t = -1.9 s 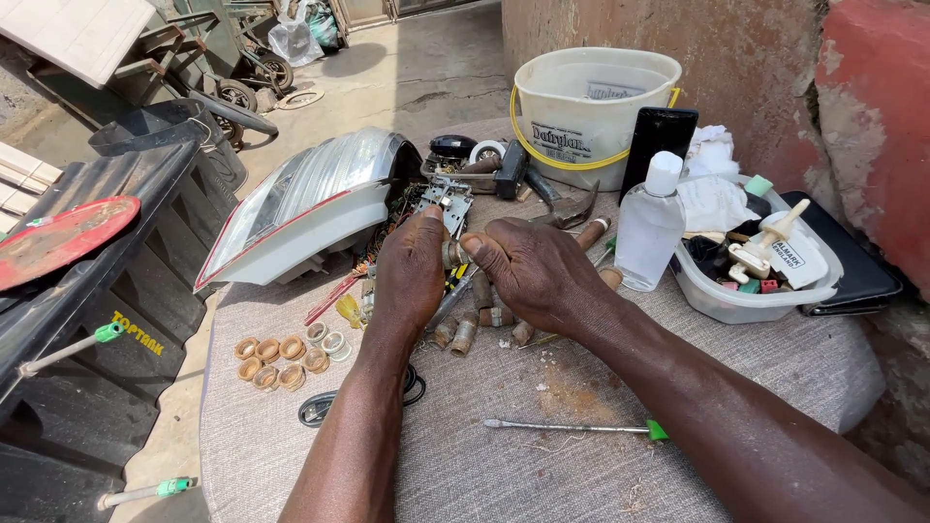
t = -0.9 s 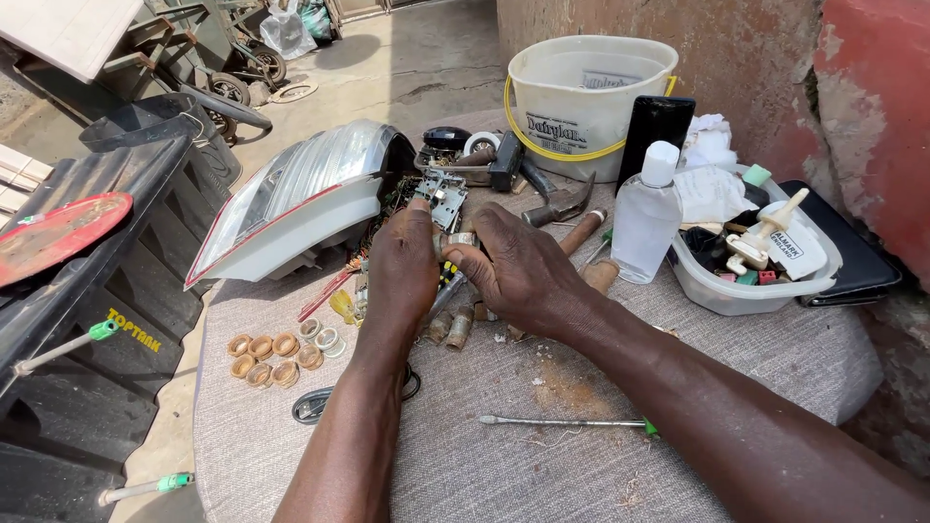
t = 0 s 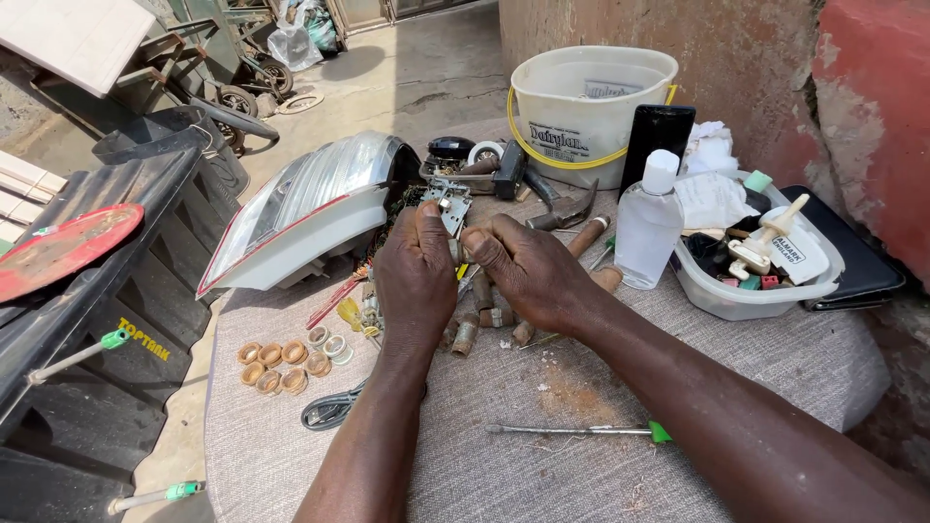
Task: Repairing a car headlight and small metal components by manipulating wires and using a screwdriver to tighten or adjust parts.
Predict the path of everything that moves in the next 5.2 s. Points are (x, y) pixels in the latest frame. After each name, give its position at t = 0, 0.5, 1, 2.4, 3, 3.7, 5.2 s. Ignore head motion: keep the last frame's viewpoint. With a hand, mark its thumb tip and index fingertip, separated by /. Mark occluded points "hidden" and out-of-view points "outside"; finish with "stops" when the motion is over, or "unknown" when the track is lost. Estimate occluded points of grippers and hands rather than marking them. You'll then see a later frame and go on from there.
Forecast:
short pipe with threaded metal fitting: (458, 250) (450, 249) (465, 254) (458, 253) (462, 249) (464, 250) (485, 263)
left hand: (419, 204)/(440, 242) (404, 202)/(432, 237) (426, 202)/(444, 240) (424, 201)/(443, 238) (422, 203)/(445, 237) (412, 206)/(443, 242) (470, 220)/(494, 247)
right hand: (471, 222)/(482, 259) (469, 226)/(469, 256) (473, 223)/(469, 275) (471, 223)/(485, 270) (478, 214)/(484, 261) (460, 254)/(464, 231) (489, 203)/(513, 267)

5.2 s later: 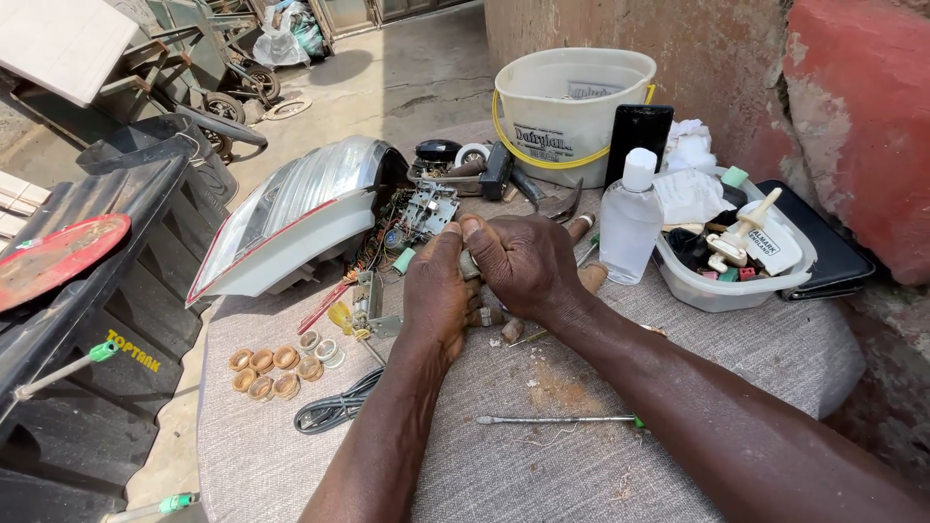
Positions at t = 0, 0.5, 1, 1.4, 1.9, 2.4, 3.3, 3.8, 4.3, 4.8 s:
short pipe with threaded metal fitting: (469, 264) (487, 261) (459, 269) (487, 254) (481, 296) (480, 259) (483, 269) (471, 258) (456, 269) (457, 263)
left hand: (453, 222)/(478, 248) (481, 220)/(459, 249) (442, 211)/(479, 285) (483, 222)/(468, 261) (508, 331)/(492, 343) (490, 271)/(465, 263) (491, 282)/(473, 272) (477, 270)/(452, 268) (459, 293)/(450, 296) (466, 277)/(450, 278)
right hand: (471, 205)/(497, 267) (465, 219)/(490, 255) (468, 222)/(488, 263) (488, 190)/(504, 270) (463, 243)/(492, 281) (483, 204)/(507, 268) (472, 214)/(506, 263) (466, 213)/(512, 277) (450, 267)/(463, 264) (451, 262)/(441, 245)

